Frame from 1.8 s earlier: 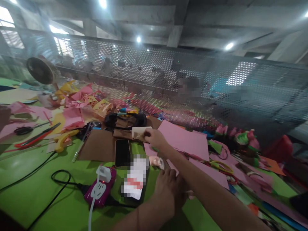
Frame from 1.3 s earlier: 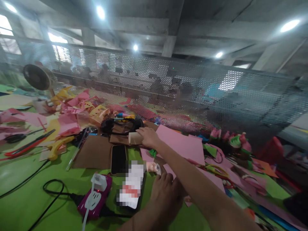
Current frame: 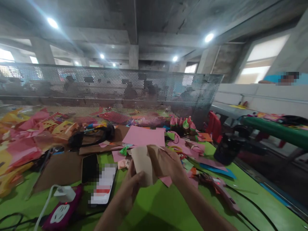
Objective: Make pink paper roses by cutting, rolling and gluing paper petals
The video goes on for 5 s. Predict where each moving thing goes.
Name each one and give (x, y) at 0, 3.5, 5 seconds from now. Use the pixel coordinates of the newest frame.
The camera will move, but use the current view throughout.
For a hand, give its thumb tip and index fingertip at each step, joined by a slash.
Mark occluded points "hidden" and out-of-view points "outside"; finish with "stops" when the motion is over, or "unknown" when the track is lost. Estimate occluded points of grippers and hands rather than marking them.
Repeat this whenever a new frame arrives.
beige tissue roll: (143, 166) (113, 138) (113, 138)
left hand: (145, 171)/(139, 157) (125, 205)/(123, 221) (145, 164)/(146, 164)
right hand: (158, 149)/(153, 151) (171, 187)/(174, 200) (163, 164)/(162, 161)

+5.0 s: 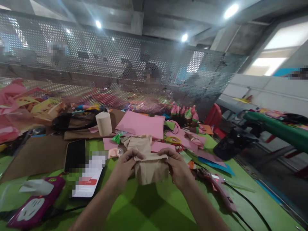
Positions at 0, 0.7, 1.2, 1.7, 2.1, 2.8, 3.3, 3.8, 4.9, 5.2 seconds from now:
brown paper cone: hidden hidden hidden hidden hidden (143, 160) (145, 157) (145, 163) stops
beige tissue sheet: (152, 169) (150, 168) (151, 162) (151, 160) (150, 157) (169, 153) (170, 158) (159, 171) (150, 171) (150, 168)
left hand: (140, 158)/(141, 158) (139, 161)/(143, 158) (142, 158)/(140, 154) (140, 158)/(142, 156) (144, 161)/(141, 153) (141, 165)/(142, 157) (144, 159)/(146, 154) (152, 174)/(152, 163) (154, 177)/(152, 167) (154, 173)/(152, 167)
right hand: (161, 158)/(160, 155) (157, 160)/(157, 158) (162, 163)/(155, 148) (156, 160)/(154, 157) (151, 164)/(149, 152) (166, 152)/(165, 148) (165, 157)/(164, 153) (156, 168)/(147, 170) (152, 171)/(146, 174) (154, 166)/(152, 165)

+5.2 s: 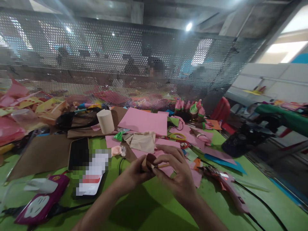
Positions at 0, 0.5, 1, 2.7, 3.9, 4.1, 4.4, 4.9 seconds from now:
brown paper cone: (148, 163) (149, 164) (146, 161) hidden (139, 163) stops
beige tissue sheet: (143, 141) (143, 141) (143, 141) (143, 141) (149, 144) (149, 153) (148, 155) (150, 153)
right hand: (157, 165)/(155, 164) (149, 174)/(149, 171) (153, 172)/(147, 166) (159, 153)/(155, 147) (159, 137)/(161, 137) (161, 143)/(163, 143) (159, 149)/(160, 143) (161, 144)/(157, 140)

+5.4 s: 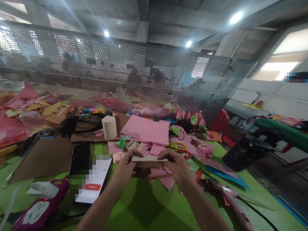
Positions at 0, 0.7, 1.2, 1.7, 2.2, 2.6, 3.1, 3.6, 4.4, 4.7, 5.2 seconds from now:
brown paper cone: (141, 172) (142, 169) (143, 166) (145, 160) (147, 167) (146, 166) (148, 169) (146, 166) (144, 162) stops
beige tissue sheet: (150, 161) (149, 164) (159, 155) (157, 159) (158, 164) (159, 168) (154, 165) (150, 162) hidden hidden hidden
left hand: (137, 164)/(141, 157) (143, 164)/(147, 152) (142, 171)/(144, 163) (147, 166)/(147, 155) (148, 174)/(151, 165) (151, 172)/(152, 166) (151, 176)/(152, 168) (151, 172)/(150, 168) (149, 172)/(151, 161) (150, 173)/(150, 165) (150, 172)/(149, 163)
right hand: (162, 162)/(160, 159) (151, 166)/(149, 162) (161, 156)/(160, 156) (161, 162)/(154, 159) (155, 174)/(150, 179) (156, 169)/(150, 165) (158, 169)/(151, 169) (156, 166)/(150, 164) (150, 172)/(146, 169) (150, 172)/(147, 169) (151, 170)/(146, 164)

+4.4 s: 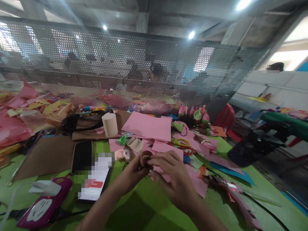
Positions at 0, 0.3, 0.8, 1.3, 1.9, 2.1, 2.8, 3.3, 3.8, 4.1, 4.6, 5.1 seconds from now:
brown paper cone: (145, 159) (146, 161) (145, 160) (145, 160) (145, 162) (146, 163) (146, 163) (144, 161) (118, 142) (118, 142) (132, 150) (136, 153)
beige tissue sheet: (135, 145) (135, 145) (135, 145) (135, 145) (135, 145) (135, 145) (135, 145) (135, 145) (135, 145) (132, 144) (146, 153) (155, 145)
left hand: (151, 169)/(152, 158) (152, 171)/(152, 162) (152, 170)/(150, 161) (151, 170)/(150, 158) (152, 171)/(150, 164) (152, 172)/(148, 165) (152, 172)/(151, 161) (153, 172)/(152, 158) (129, 144)/(125, 142) (130, 144)/(126, 141) (145, 156)/(142, 152) (146, 158)/(142, 155)
right hand: (152, 170)/(147, 166) (152, 170)/(149, 167) (152, 167)/(148, 162) (149, 171)/(145, 162) (152, 172)/(147, 164) (152, 173)/(149, 170) (149, 173)/(146, 162) (148, 175)/(143, 167) (150, 148)/(142, 145) (143, 143)/(140, 144) (146, 153)/(148, 153) (154, 149)/(155, 148)

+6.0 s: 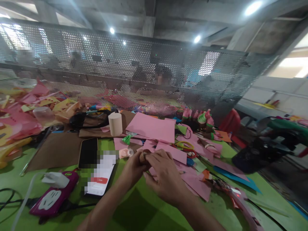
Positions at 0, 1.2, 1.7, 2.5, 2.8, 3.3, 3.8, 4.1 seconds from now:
left hand: (151, 165)/(150, 157) (156, 166)/(149, 156) (154, 168)/(150, 155) (154, 169)/(150, 156) (156, 171)/(149, 158) (156, 169)/(147, 158) (157, 171)/(147, 162) (158, 174)/(148, 161)
right hand: (148, 172)/(145, 167) (152, 164)/(144, 153) (147, 168)/(142, 160) (145, 171)/(145, 169) (151, 165)/(145, 160) (149, 167)/(144, 157) (150, 167)/(145, 163) (148, 168)/(143, 162)

